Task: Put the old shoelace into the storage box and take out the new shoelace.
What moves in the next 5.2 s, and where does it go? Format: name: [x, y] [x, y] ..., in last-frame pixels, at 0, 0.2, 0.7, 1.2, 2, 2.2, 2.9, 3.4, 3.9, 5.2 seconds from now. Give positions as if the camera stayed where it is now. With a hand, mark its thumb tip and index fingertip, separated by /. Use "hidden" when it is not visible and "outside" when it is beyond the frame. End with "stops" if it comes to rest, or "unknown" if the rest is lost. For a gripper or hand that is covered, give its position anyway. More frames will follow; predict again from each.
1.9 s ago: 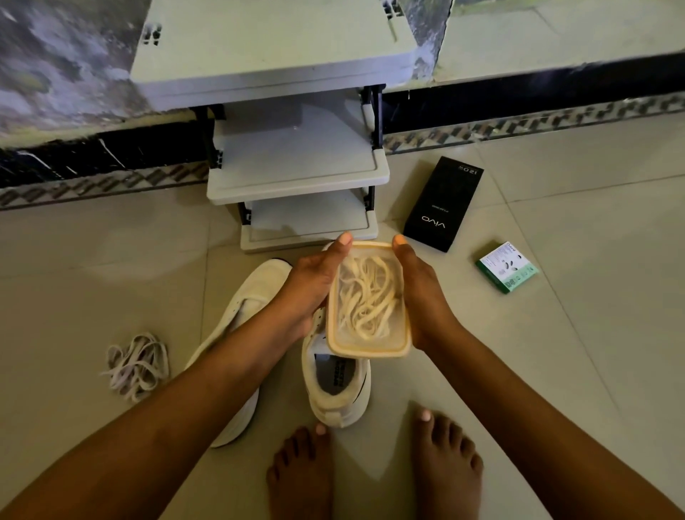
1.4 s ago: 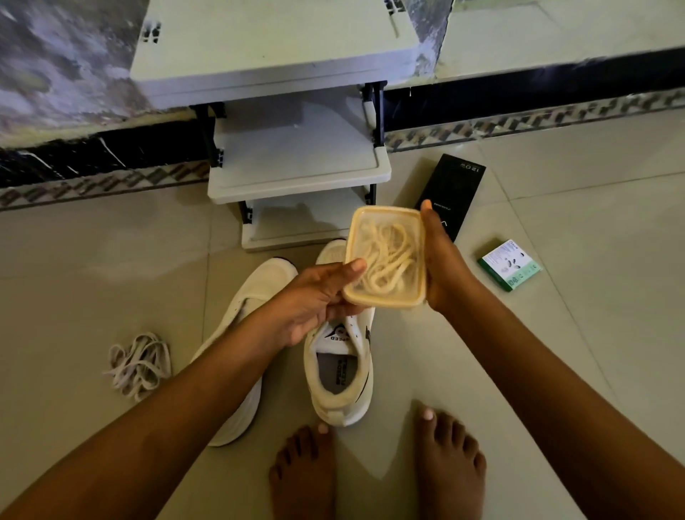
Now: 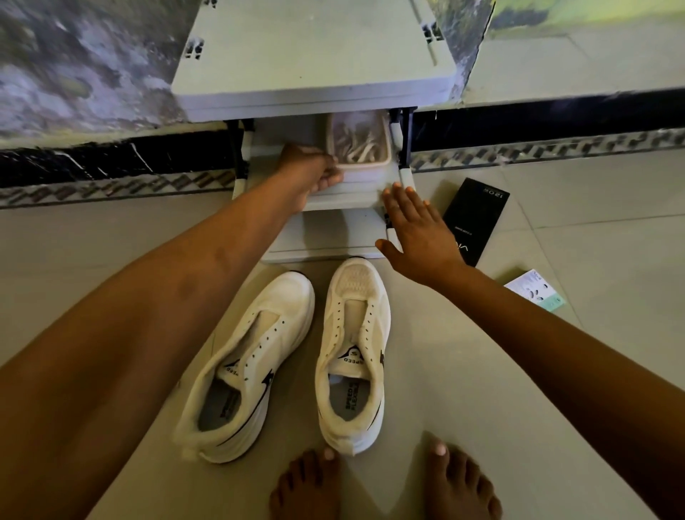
flat white shoelace: [144, 371] [144, 371] [144, 371] [140, 376] outside hidden outside [212, 41] [320, 140] [267, 124]
left hand: [336, 160]/[337, 155] [323, 170]/[325, 169] [157, 311]/[164, 305] [138, 358]/[140, 354] outside outside unknown
right hand: [376, 235]/[390, 183] [369, 231]/[389, 184] [199, 325]/[199, 305] [196, 328]/[200, 313] outside [45, 54]/[12, 89] [153, 191]/[137, 240] [397, 36]/[399, 69] outside/[297, 11] [314, 90]/[314, 118]

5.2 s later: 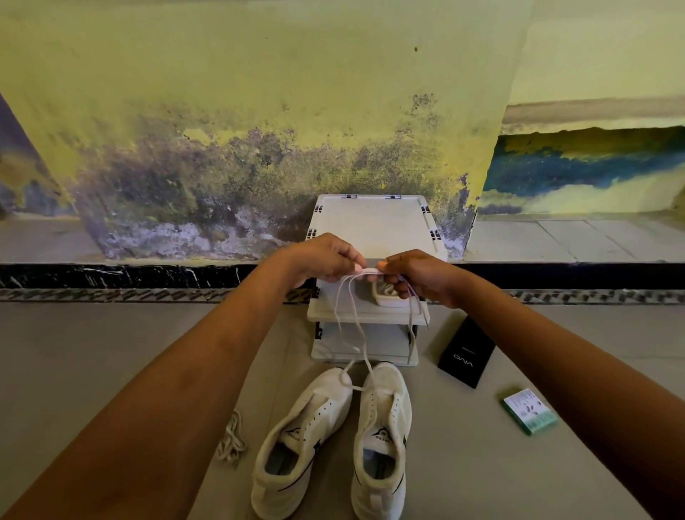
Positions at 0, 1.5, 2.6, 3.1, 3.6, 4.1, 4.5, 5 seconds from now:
flat white shoelace: [359, 281] [345, 306] [357, 290] [359, 287] [359, 268] [369, 283] [365, 259] [354, 293]
left hand: [357, 272]/[363, 272] [347, 236]/[343, 228] [365, 223]/[368, 215] [368, 213]/[371, 210] [285, 213]/[288, 202] [340, 240]/[340, 244] [349, 255]/[348, 267] [276, 287]/[267, 293]
right hand: [379, 268]/[378, 280] [390, 230]/[376, 226] [368, 226]/[378, 212] [371, 214]/[375, 204] [373, 280]/[377, 295] [388, 251]/[390, 269] [390, 259]/[391, 275] [445, 300]/[450, 314]

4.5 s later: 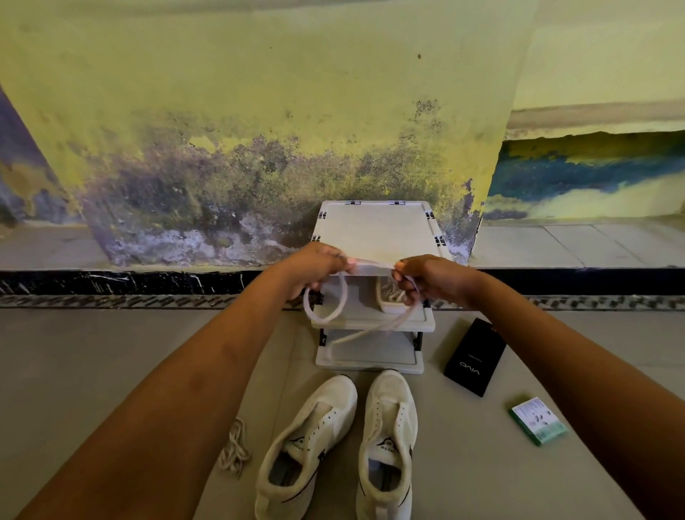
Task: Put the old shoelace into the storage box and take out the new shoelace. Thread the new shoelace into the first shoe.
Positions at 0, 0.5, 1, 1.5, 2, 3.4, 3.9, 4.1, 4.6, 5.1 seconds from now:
flat white shoelace: [369, 266] [358, 300] [355, 305] [354, 341] [392, 325] [400, 404] stops
left hand: [353, 261]/[352, 274] [280, 293]/[271, 299] [277, 293]/[271, 303] [344, 253]/[359, 256] [300, 258]/[315, 258] [314, 422]/[307, 411] [306, 416]/[309, 411] stops
right hand: [394, 266]/[396, 282] [450, 307]/[455, 321] [444, 286]/[442, 288] [365, 280]/[364, 288] [367, 308]/[366, 323] [324, 406]/[324, 413] [318, 409]/[316, 414] [317, 412]/[317, 416] [320, 411]/[322, 416] [317, 410]/[316, 412]

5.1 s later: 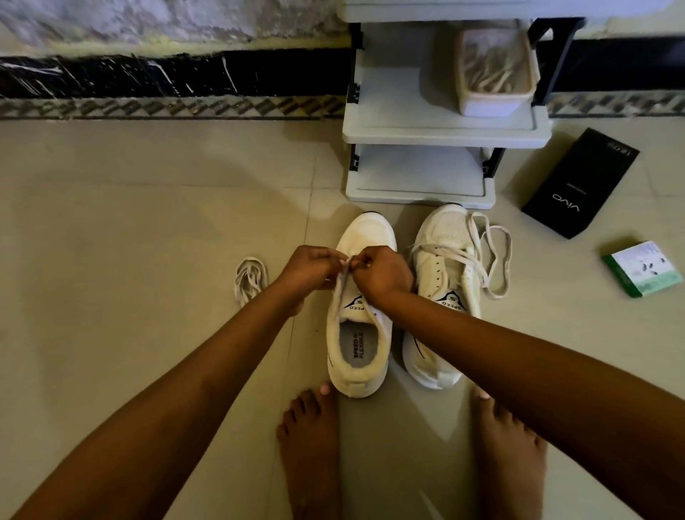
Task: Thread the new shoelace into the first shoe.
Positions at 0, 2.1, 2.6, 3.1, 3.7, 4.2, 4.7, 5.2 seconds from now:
flat white shoelace: [473, 257] [360, 260] [300, 234] [342, 261] [373, 247] [372, 243] [355, 205] [376, 184]
white sneaker (left shoe): [361, 308] [355, 307] [356, 306] [356, 307] [350, 299] [353, 295] [359, 307] [359, 307]
left hand: [341, 261]/[348, 260] [346, 233]/[336, 246] [248, 163]/[248, 185] [340, 263]/[334, 266] [310, 240]/[318, 249] [350, 259]/[340, 245] [350, 187]/[358, 190] [284, 196]/[291, 193]
right hand: [356, 256]/[353, 257] [350, 281]/[358, 235] [351, 281]/[358, 236] [352, 280]/[358, 236] [417, 265]/[418, 249] [406, 220]/[403, 226] [364, 207]/[363, 212] [437, 137]/[432, 146]

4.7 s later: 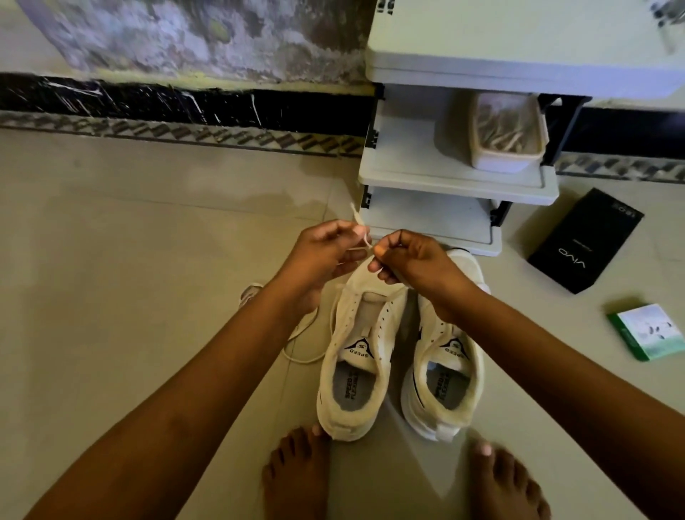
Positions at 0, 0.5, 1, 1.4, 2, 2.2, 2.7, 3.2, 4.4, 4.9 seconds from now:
flat white shoelace: [366, 244] [388, 226] [368, 310] [382, 332] [387, 340] [389, 341] [391, 342] [393, 336] [390, 324] [389, 308]
white sneaker (left shoe): [360, 345] [360, 345] [360, 345] [360, 346] [359, 347] [359, 348] [360, 348] [362, 348] [376, 342] [377, 342]
left hand: [362, 227]/[370, 230] [297, 228]/[304, 226] [333, 244]/[347, 240] [372, 273]/[378, 274] [379, 286]/[377, 286] [377, 292]/[378, 284] [380, 295]/[381, 293] [382, 300]/[389, 302] [372, 294]/[388, 280] [360, 298]/[384, 286]
right hand: [374, 247]/[373, 252] [450, 188]/[445, 197] [398, 280]/[397, 274] [380, 311]/[376, 316] [398, 313]/[394, 295] [398, 312]/[394, 292] [392, 321]/[388, 300] [396, 305]/[394, 296] [404, 286]/[413, 286] [403, 283]/[414, 289]

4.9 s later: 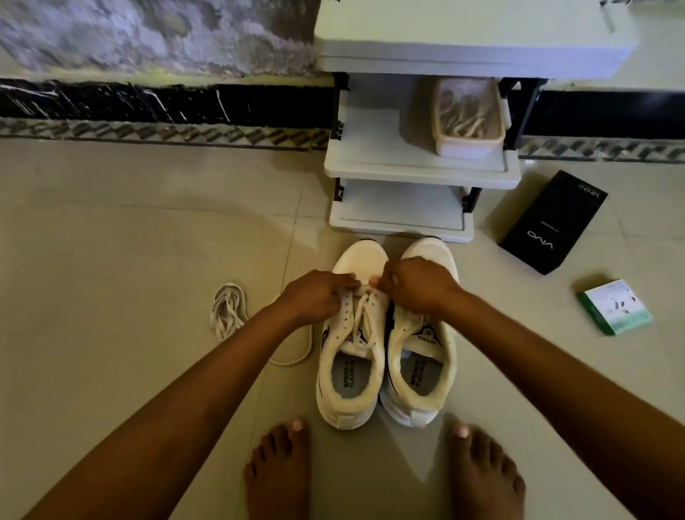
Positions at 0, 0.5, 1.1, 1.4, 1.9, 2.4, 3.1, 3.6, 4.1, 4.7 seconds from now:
flat white shoelace: [362, 300] [363, 298] [366, 290] [371, 289] [351, 289] [352, 289] [350, 289] [405, 181] hidden hidden
left hand: [334, 292]/[358, 279] [334, 296]/[358, 278] [333, 296]/[360, 277] [330, 301]/[358, 279] [292, 308]/[287, 305] [287, 338]/[290, 339] [285, 285]/[286, 279] [244, 147]/[269, 99] unknown
right hand: [374, 274]/[387, 280] [372, 284]/[388, 298] [374, 283]/[384, 273] [387, 231]/[388, 249] [385, 238]/[372, 254] [383, 231]/[377, 227] [381, 233]/[379, 233] [403, 47]/[393, 43] unknown

